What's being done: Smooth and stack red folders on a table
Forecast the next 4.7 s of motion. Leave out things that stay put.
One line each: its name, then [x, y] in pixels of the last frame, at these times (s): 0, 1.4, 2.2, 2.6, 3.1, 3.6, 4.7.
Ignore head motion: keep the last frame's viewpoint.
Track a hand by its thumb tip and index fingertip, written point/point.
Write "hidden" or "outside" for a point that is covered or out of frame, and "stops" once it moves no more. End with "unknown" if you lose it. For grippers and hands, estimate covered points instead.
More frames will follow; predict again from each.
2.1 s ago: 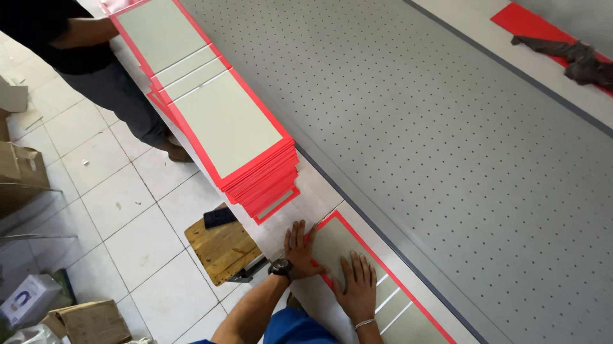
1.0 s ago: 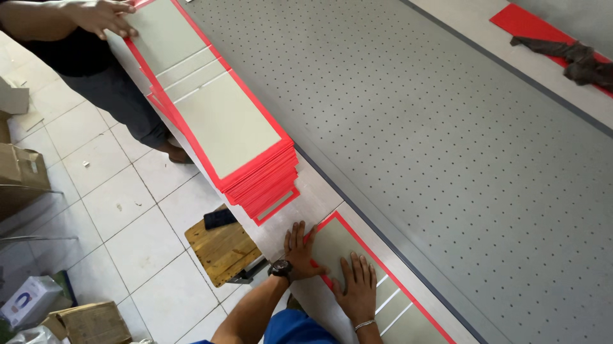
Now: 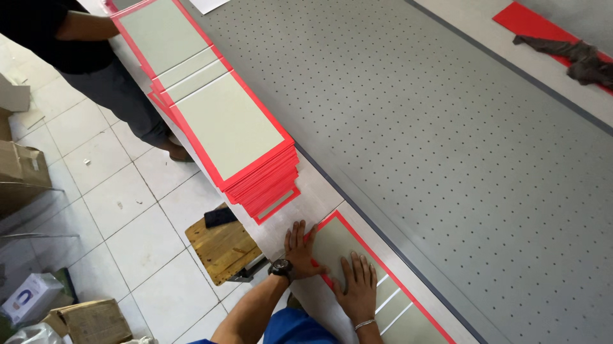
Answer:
left hand: [332, 277]/[316, 230] [332, 276]/[316, 228] [329, 274]/[314, 228] [331, 273]/[315, 225] [334, 276]/[317, 228] [335, 275]/[319, 228] [344, 281]/[325, 227]

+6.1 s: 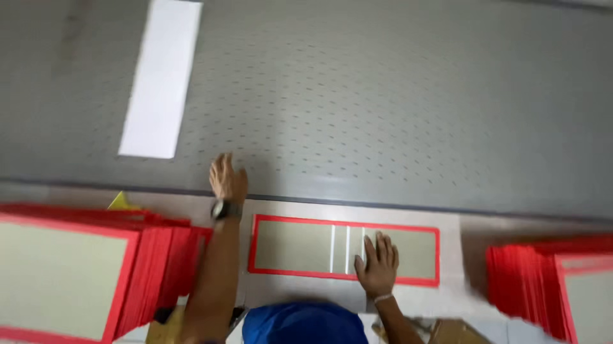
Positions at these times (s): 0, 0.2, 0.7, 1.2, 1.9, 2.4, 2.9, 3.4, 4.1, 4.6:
red paper sheet with white back: [162, 76] [162, 76] [208, 72] [321, 235] [365, 264] [359, 272] [355, 266] [357, 258] [368, 260] [344, 260]
left hand: [243, 171]/[231, 152] [204, 155]/[185, 134] [215, 149]/[205, 124] [258, 213]/[239, 103] [247, 221]/[227, 201] [264, 236]/[245, 235] [264, 236]/[246, 237] [261, 235]/[240, 235] [273, 231]/[251, 231] [426, 298]/[444, 279]
right hand: [359, 258]/[368, 240] [355, 257]/[365, 239] [361, 241]/[363, 232] [321, 226]/[342, 201] [472, 280]/[497, 269] [466, 287]/[463, 274] [462, 281]/[459, 268] [437, 267]/[438, 254] [451, 266]/[450, 252] [435, 277]/[450, 267]

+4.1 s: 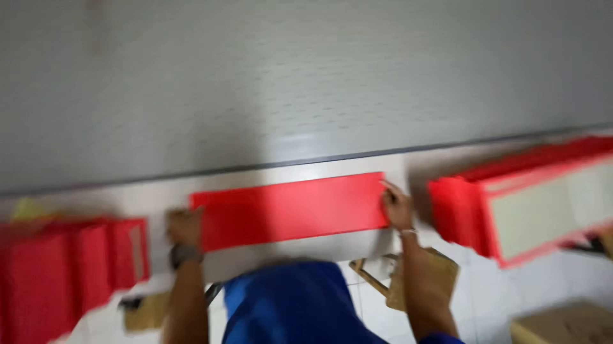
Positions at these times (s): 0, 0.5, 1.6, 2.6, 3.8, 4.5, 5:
red paper sheet with white back: [292, 211] [276, 218] [232, 288] [232, 288] hidden hidden hidden
red-edged grey folder board: outside outside outside [141, 215] [260, 229] [251, 220] [251, 220]
left hand: [206, 209]/[183, 215] [360, 232]/[371, 210] [226, 242]/[204, 234] [170, 262]/[160, 263] [229, 225]/[226, 214] [0, 152]/outside [82, 167]/[57, 141]
right hand: [383, 197]/[380, 185] [369, 211]/[381, 198] [51, 312]/[74, 302] [305, 209]/[302, 191] [269, 233]/[276, 210] [295, 192]/[303, 182] [259, 210]/[258, 193]

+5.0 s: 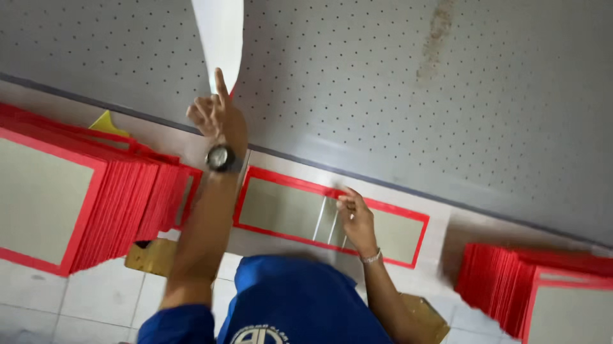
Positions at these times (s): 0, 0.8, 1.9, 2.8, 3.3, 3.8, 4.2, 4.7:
red paper sheet with white back: [220, 38] [183, 299] [330, 251] [300, 239] [190, 267] [300, 209] [339, 215] [281, 270]
left hand: [218, 103]/[216, 73] [88, 275]/[91, 278] [254, 199]/[237, 194] [202, 214]/[179, 217] [91, 306]/[64, 329] [338, 217]/[337, 190] [315, 216]/[315, 192] [179, 216]/[162, 209]
right hand: [341, 209]/[346, 192] [320, 211]/[335, 175] [447, 265]/[452, 260] [380, 218]/[384, 213] [271, 179]/[272, 172] [378, 202]/[390, 194] [406, 223]/[419, 217] [252, 197]/[254, 180]

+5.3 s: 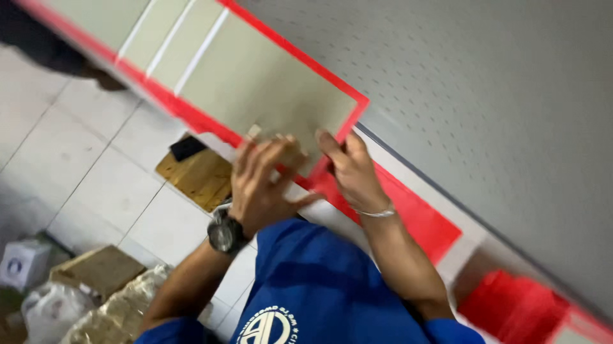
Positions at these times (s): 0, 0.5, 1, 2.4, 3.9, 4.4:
red-edged grey folder board: [206, 57] [380, 198] [374, 203] [372, 206] [369, 198] [369, 198]
left hand: [326, 196]/[306, 159] [368, 209]/[376, 194] [342, 208]/[352, 182] [335, 170]/[335, 140] outside outside
right hand: [320, 139]/[321, 142] [443, 261]/[439, 253] [400, 230]/[432, 230] [445, 227]/[461, 244] [406, 196]/[416, 186] [401, 172]/[410, 160]

